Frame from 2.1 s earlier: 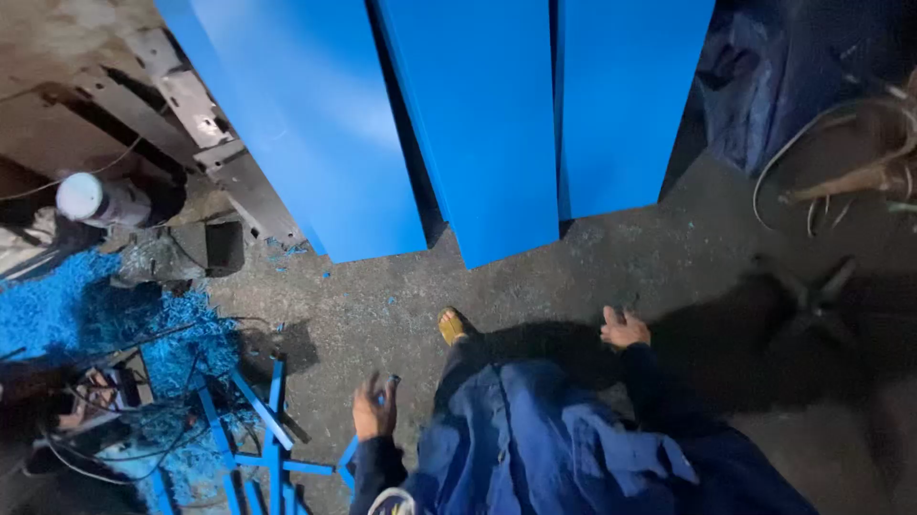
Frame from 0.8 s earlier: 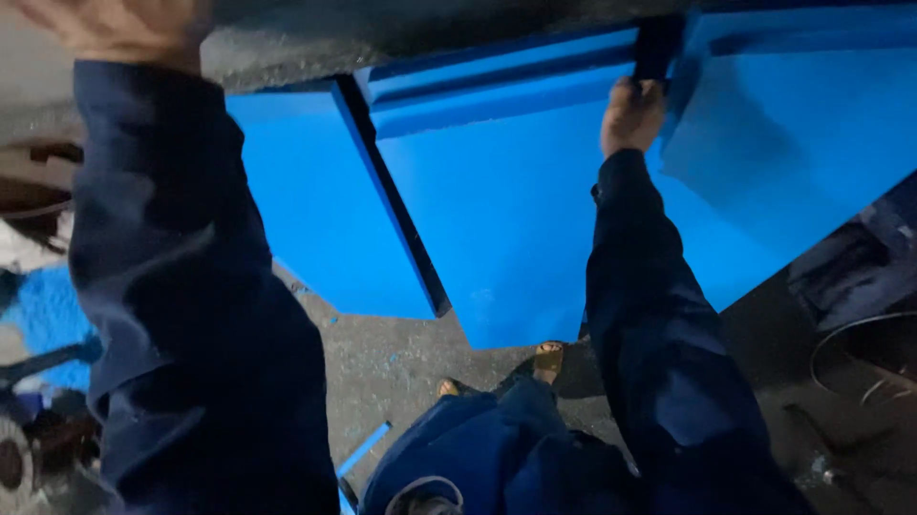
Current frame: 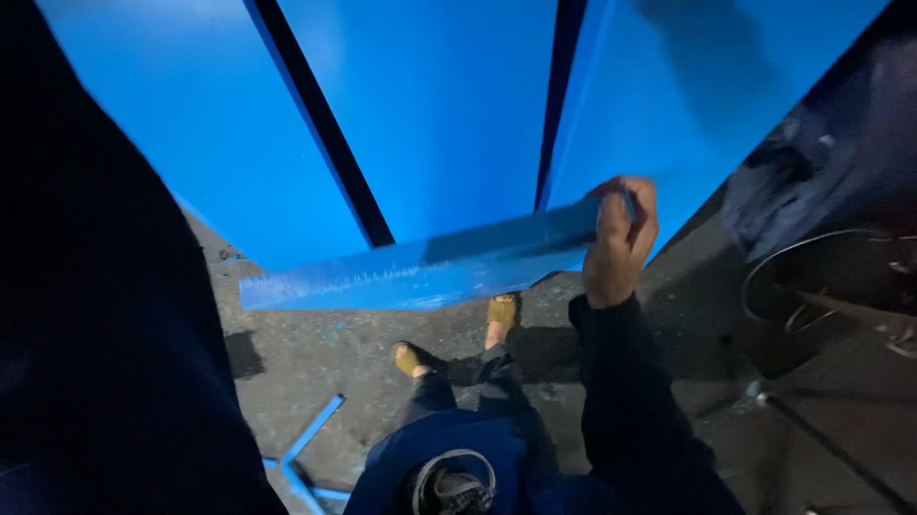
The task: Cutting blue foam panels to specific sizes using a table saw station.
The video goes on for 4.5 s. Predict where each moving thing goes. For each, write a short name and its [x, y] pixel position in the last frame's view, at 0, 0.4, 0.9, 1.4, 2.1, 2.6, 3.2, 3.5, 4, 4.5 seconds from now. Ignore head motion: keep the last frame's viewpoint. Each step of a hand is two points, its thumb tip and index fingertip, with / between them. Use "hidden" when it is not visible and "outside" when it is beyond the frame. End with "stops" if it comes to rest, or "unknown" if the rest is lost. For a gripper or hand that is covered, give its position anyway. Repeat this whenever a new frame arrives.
blue foam panel: [437, 272] [450, 396] outside [300, 468] [343, 477] [386, 485] outside outside outside outside
right hand: [620, 193]/[613, 193] [650, 353]/[626, 339] outside [388, 477]/[376, 452] [464, 381]/[465, 377] [463, 390]/[474, 387] [312, 489]/[321, 473] outside outside outside

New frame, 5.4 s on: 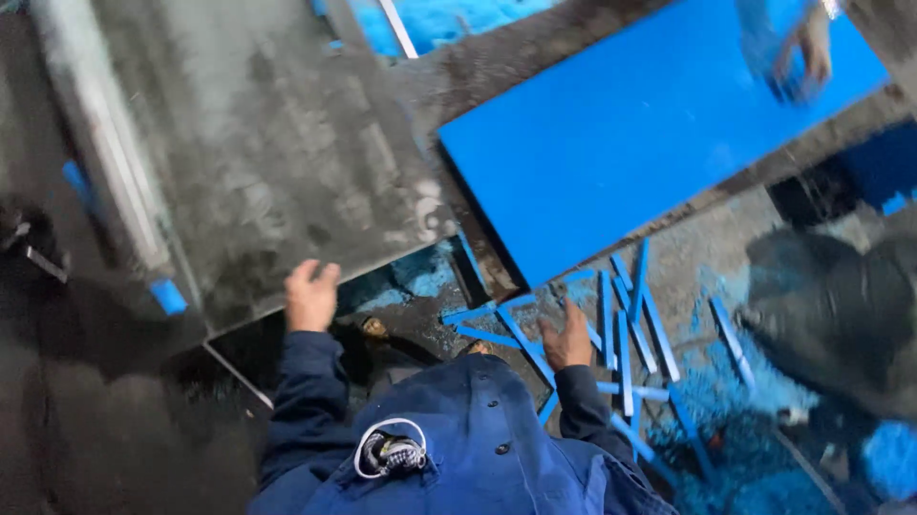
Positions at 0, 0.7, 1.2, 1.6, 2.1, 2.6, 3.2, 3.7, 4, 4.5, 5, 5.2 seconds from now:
left hand: [334, 266]/[314, 260] [146, 204]/[96, 204] [141, 196]/[114, 202] [144, 202]/[109, 211] [140, 207]/[101, 210] [139, 199]/[102, 206] [135, 195]/[102, 200] [136, 197]/[88, 194] [130, 196]/[87, 193] [134, 197]/[90, 194] [146, 197]/[102, 194] [147, 196]/[98, 194]
right hand: [540, 319]/[567, 298] [485, 285]/[518, 271] [458, 236]/[483, 223] [418, 175]/[457, 159] [363, 164]/[388, 132] [292, 243]/[303, 242] [306, 249]/[322, 219] [322, 267]/[343, 237] [322, 265]/[346, 239] [317, 267]/[340, 243] stops

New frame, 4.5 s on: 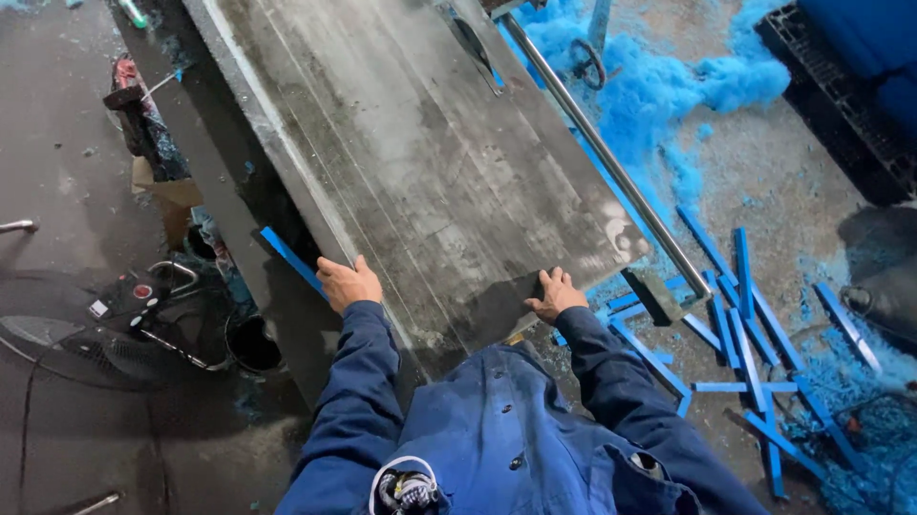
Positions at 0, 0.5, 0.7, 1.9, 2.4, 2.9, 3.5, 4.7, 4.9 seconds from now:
right hand: [528, 304]/[543, 278] [530, 309]/[546, 272] [531, 309]/[546, 271] [529, 305]/[543, 272] [531, 305]/[546, 277] [535, 296]/[539, 270] [515, 240]/[509, 201] [503, 211]/[490, 164] [503, 210]/[490, 164]

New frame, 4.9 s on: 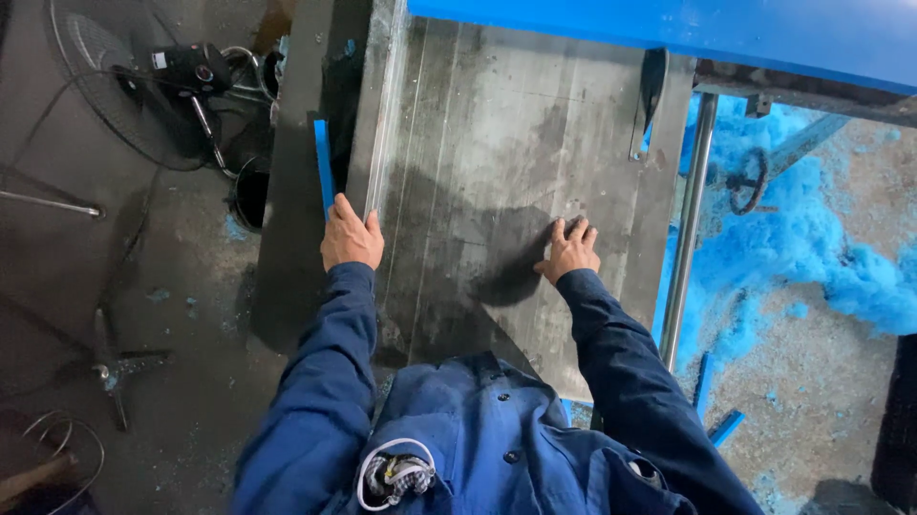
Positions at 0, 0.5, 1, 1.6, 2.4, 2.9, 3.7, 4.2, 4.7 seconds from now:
blue foam panel: [673, 29] [673, 29] [673, 29] [673, 29] [601, 24] [585, 35] [630, 54] [668, 61] [650, 82]
left hand: [373, 212]/[337, 194] [375, 214]/[340, 196] [371, 212]/[335, 197] [373, 211]/[335, 200] [374, 211]/[337, 196] [373, 211]/[337, 196] [413, 192]/[390, 155] [511, 113]/[504, 77] [503, 138]/[496, 104]
right hand: [537, 269]/[562, 218] [535, 268]/[562, 219] [533, 268]/[560, 217] [537, 264]/[560, 219] [545, 42]/[575, 14] [538, 52]/[567, 23] [538, 89]/[569, 58] [549, 97]/[581, 68] [539, 124]/[571, 95]

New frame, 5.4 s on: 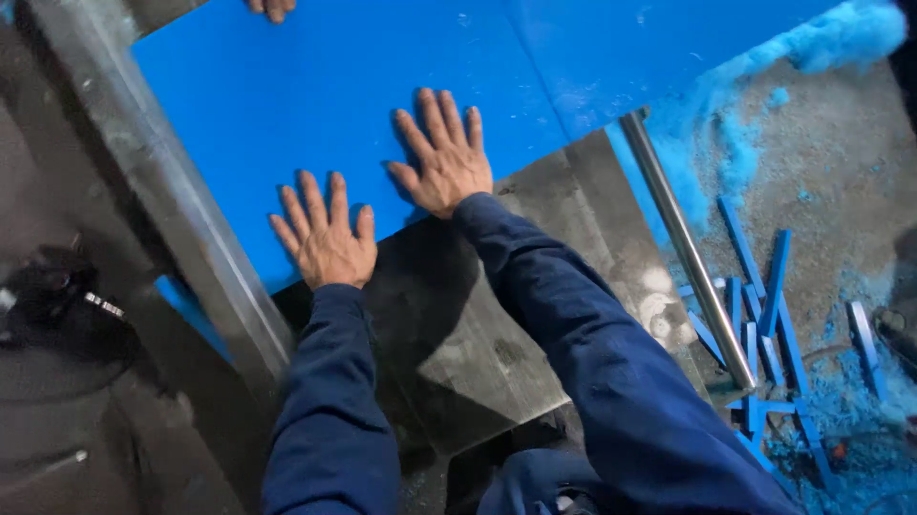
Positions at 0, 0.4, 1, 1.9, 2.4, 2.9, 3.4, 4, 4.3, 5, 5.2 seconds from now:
blue foam panel: [458, 93] [446, 146] [420, 233] [429, 245] [477, 216] [538, 274] [553, 276] [575, 269] [624, 238] [667, 140] [676, 140]
left hand: [369, 211]/[336, 177] [379, 241]/[348, 207] [423, 332]/[395, 300] [389, 391]/[343, 395] [389, 389]/[345, 401] [378, 417]/[316, 430] [376, 418]/[308, 428] [415, 421]/[355, 429] [500, 387]/[457, 386] [540, 279]/[530, 308] [546, 272]/[536, 300]
right hand: [395, 171]/[403, 115] [401, 198]/[411, 145] [447, 291]/[457, 239] [509, 262]/[515, 214] [417, 125]/[437, 86] [553, 218]/[567, 174] [638, 170]/[627, 173] [681, 261]/[679, 242] [726, 213]/[728, 214] [790, 121]/[804, 119] [769, 234]/[796, 239]

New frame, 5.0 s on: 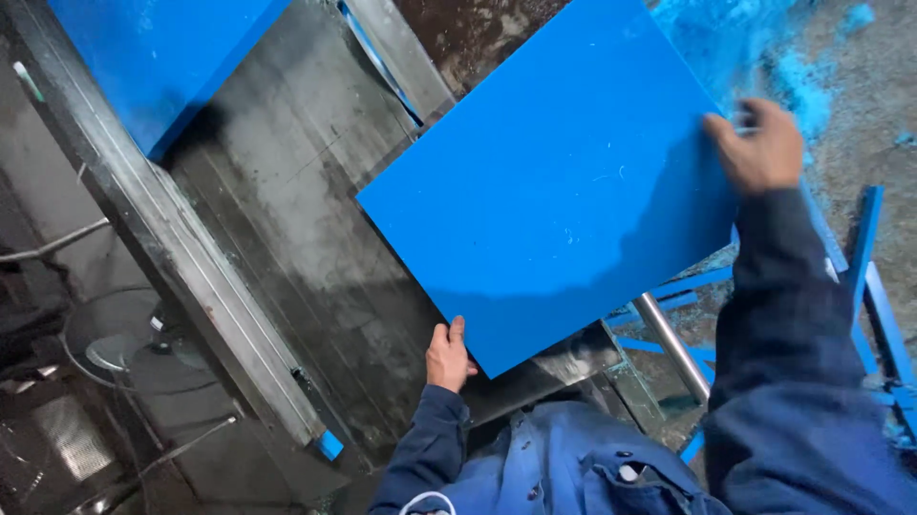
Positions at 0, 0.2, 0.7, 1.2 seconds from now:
blue foam panel: [552, 186] [559, 187] [649, 38] hidden
left hand: [458, 321]/[457, 344] [461, 316]/[458, 339] [556, 172]/[550, 170] [401, 288]/[391, 274]
right hand: [707, 136]/[739, 123] [678, 268]/[716, 269] [686, 148]/[706, 122] [578, 318]/[604, 292]

